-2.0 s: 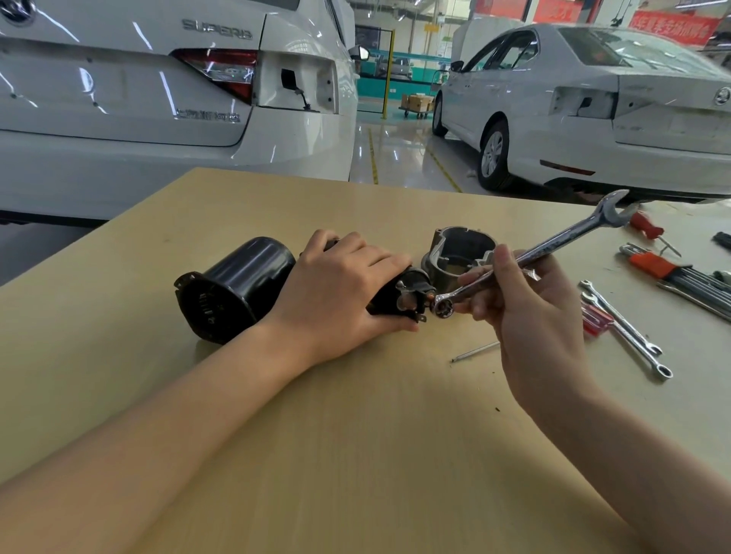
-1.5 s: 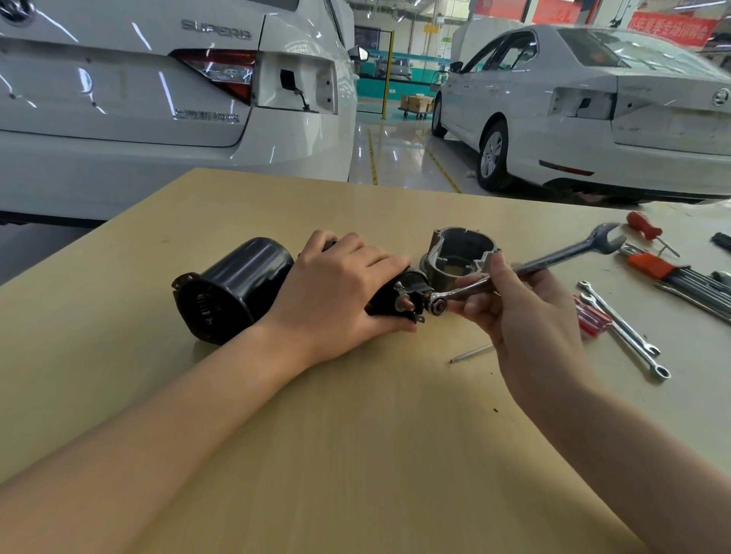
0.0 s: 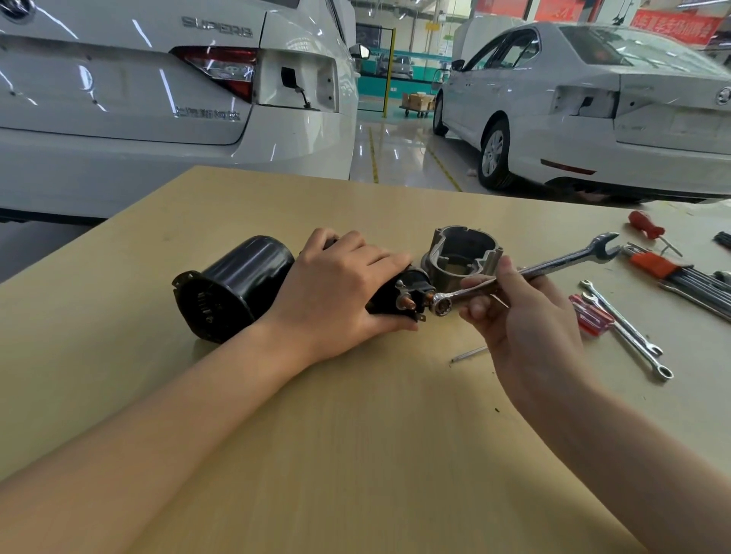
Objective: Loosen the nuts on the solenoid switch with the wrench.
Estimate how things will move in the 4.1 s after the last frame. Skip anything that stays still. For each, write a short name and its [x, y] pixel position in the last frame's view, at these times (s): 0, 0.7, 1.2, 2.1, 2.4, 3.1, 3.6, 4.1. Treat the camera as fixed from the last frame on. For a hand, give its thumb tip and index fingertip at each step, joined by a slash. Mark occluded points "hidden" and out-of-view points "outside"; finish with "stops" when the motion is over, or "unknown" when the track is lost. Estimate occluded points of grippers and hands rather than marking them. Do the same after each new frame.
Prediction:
large silver combination wrench: [527, 274] [412, 249] [477, 200] [350, 388] [499, 215] [496, 296] [523, 261] [528, 257]
left hand: [422, 321]/[402, 263] [415, 309]/[386, 274] [417, 322]/[399, 260] [403, 293]/[402, 263] [419, 319]/[397, 267] [422, 318]/[404, 260] stops
right hand: [504, 252]/[491, 264] [399, 270]/[403, 270] [440, 227]/[435, 239] [361, 361]/[364, 359] [462, 249]/[466, 272] [440, 292]/[457, 316] [530, 222]/[492, 255] [518, 224]/[495, 259]

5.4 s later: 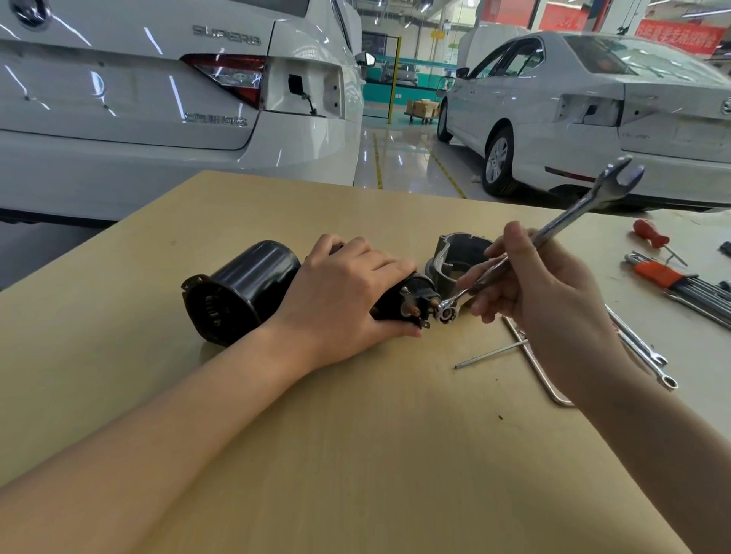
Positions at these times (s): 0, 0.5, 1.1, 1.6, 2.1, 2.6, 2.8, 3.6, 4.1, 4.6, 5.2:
large silver combination wrench: [537, 241] [421, 247] [367, 371] [484, 229] [525, 277] [528, 272] [516, 236] [364, 348] [370, 328] [531, 263] [531, 264]
left hand: [426, 328]/[410, 269] [417, 317]/[394, 278] [410, 304]/[403, 271] [420, 321]/[401, 273] [425, 326]/[405, 268] [423, 327]/[407, 267] [422, 328]/[405, 268] [394, 291]/[399, 268] [413, 306]/[404, 270] [423, 326]/[406, 266] [426, 326]/[408, 268]
right hand: [512, 221]/[485, 251] [411, 276]/[417, 271] [394, 350]/[373, 348] [440, 272]/[452, 289] [499, 258]/[492, 272] [499, 254]/[491, 269] [478, 240]/[472, 245] [386, 331]/[383, 326] [387, 328]/[379, 326] [505, 253]/[494, 268] [503, 252]/[491, 265]

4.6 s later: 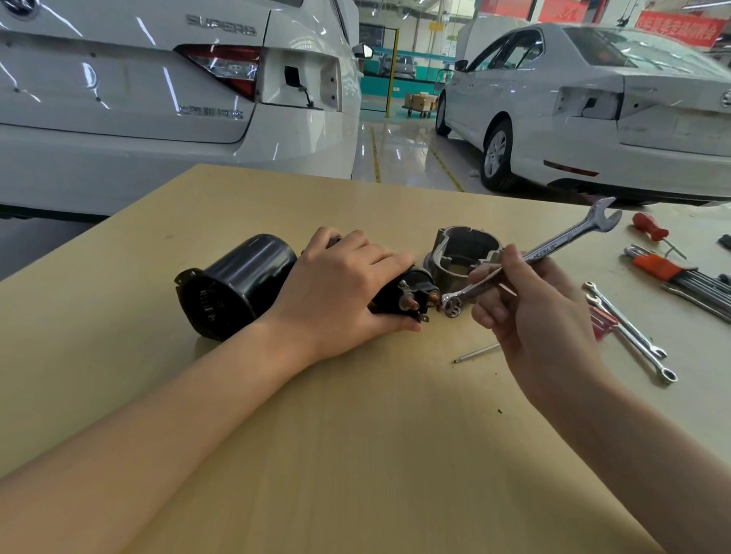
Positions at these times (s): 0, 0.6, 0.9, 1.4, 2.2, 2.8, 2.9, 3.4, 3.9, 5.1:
large silver combination wrench: [532, 256] [533, 257] [520, 230] [355, 348] [530, 269] [527, 279] [530, 270] [403, 248] [351, 361] [525, 229]
left hand: [423, 320]/[406, 260] [425, 321]/[407, 262] [422, 323]/[404, 264] [392, 285]/[401, 263] [423, 321]/[405, 262] [423, 321]/[406, 262] [423, 321]/[406, 262] [414, 303]/[386, 278] [398, 292]/[404, 263] [421, 322]/[403, 262]
right hand: [506, 246]/[495, 261] [505, 245]/[492, 258] [488, 233]/[481, 246] [387, 331]/[380, 329] [509, 252]/[497, 262] [503, 258]/[493, 269] [502, 252]/[494, 265] [396, 268]/[384, 250] [389, 331]/[382, 341] [500, 234]/[499, 244]

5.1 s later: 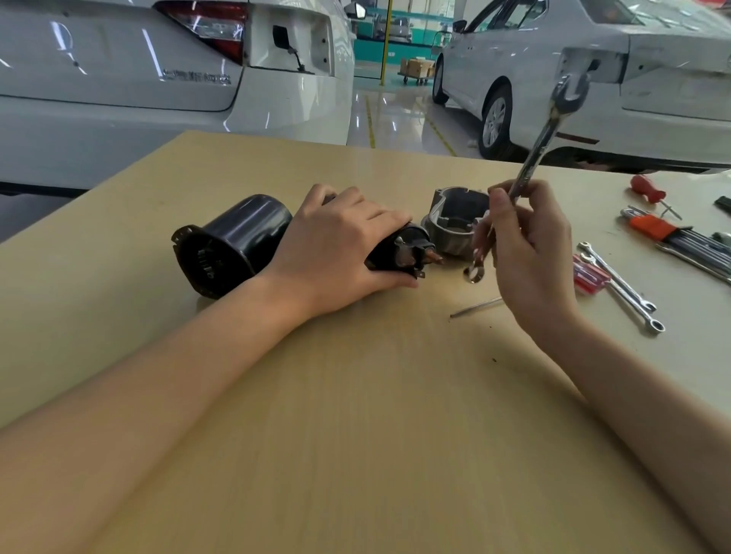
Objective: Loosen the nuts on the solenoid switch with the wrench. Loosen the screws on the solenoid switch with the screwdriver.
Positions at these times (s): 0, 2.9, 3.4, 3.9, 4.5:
large silver combination wrench: [522, 180] [486, 297] stops
starter motor drive assembly with black solenoid switch: [386, 251] hidden [396, 272] [379, 282] [378, 292]
right hand: [497, 188]/[495, 197] [467, 218]/[451, 206] [445, 247]/[472, 230] [415, 269]/[418, 216] [403, 296]/[411, 216]

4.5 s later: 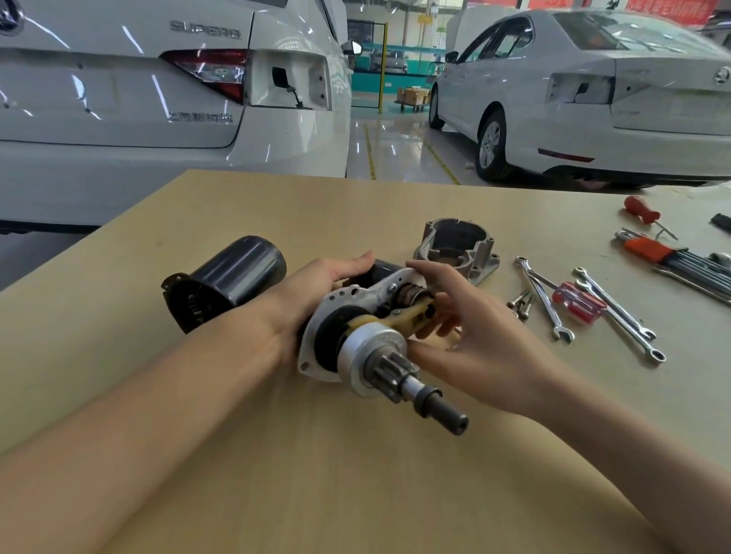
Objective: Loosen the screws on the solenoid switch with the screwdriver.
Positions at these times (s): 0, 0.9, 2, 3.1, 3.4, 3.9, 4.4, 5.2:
starter motor drive assembly with black solenoid switch: [369, 331] [363, 341] [361, 339] [359, 339] stops
screwdriver with clear red handle: [572, 298] [572, 298] [431, 319] [432, 321] [432, 319] [430, 314] [429, 310] [426, 308]
left hand: [384, 257]/[403, 288] [366, 265]/[320, 311] [370, 257]/[359, 284] [365, 253]/[392, 295] [364, 253]/[390, 296] [366, 251]/[391, 290] [364, 246]/[387, 278] [363, 256]/[384, 276]
right hand: [392, 337]/[399, 255] [391, 367]/[383, 272] [425, 310]/[427, 331] [429, 311]/[453, 345] [427, 312]/[452, 342] [416, 315]/[426, 327] [414, 309]/[409, 314] [413, 313]/[414, 307]

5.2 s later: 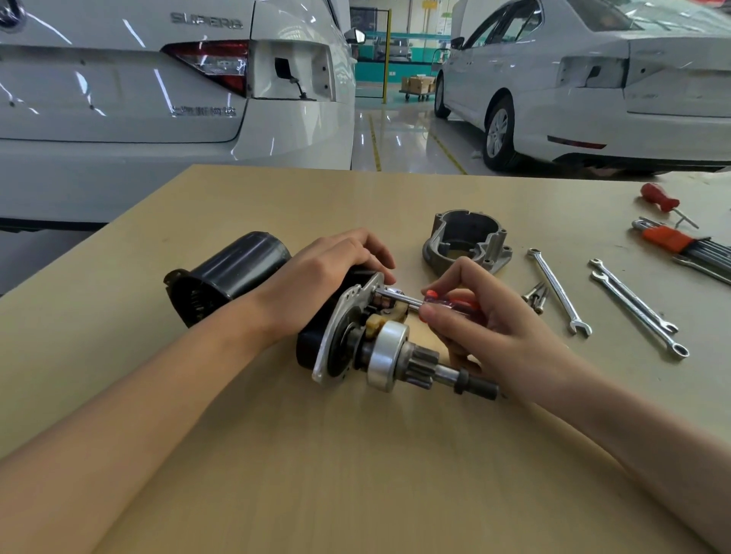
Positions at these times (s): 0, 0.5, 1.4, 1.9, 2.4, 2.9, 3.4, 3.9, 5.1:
starter motor drive assembly with black solenoid switch: [364, 335] [368, 335] [375, 332] [375, 336] [375, 333] [373, 333] [375, 336] [380, 334] [381, 339]
left hand: [371, 252]/[393, 272] [376, 246]/[397, 273] [375, 245]/[399, 266] [372, 245]/[396, 275] [374, 246]/[398, 272] [374, 247]/[396, 273] [391, 261]/[404, 273] [394, 267]/[391, 286] [374, 256]/[392, 289]
right hand: [424, 310]/[425, 304] [416, 326]/[446, 340] [409, 294]/[435, 299] [425, 268]/[433, 295] [424, 264]/[430, 304] [417, 307]/[416, 286] [425, 274]/[414, 294] [423, 288]/[408, 290] [443, 268]/[409, 292]

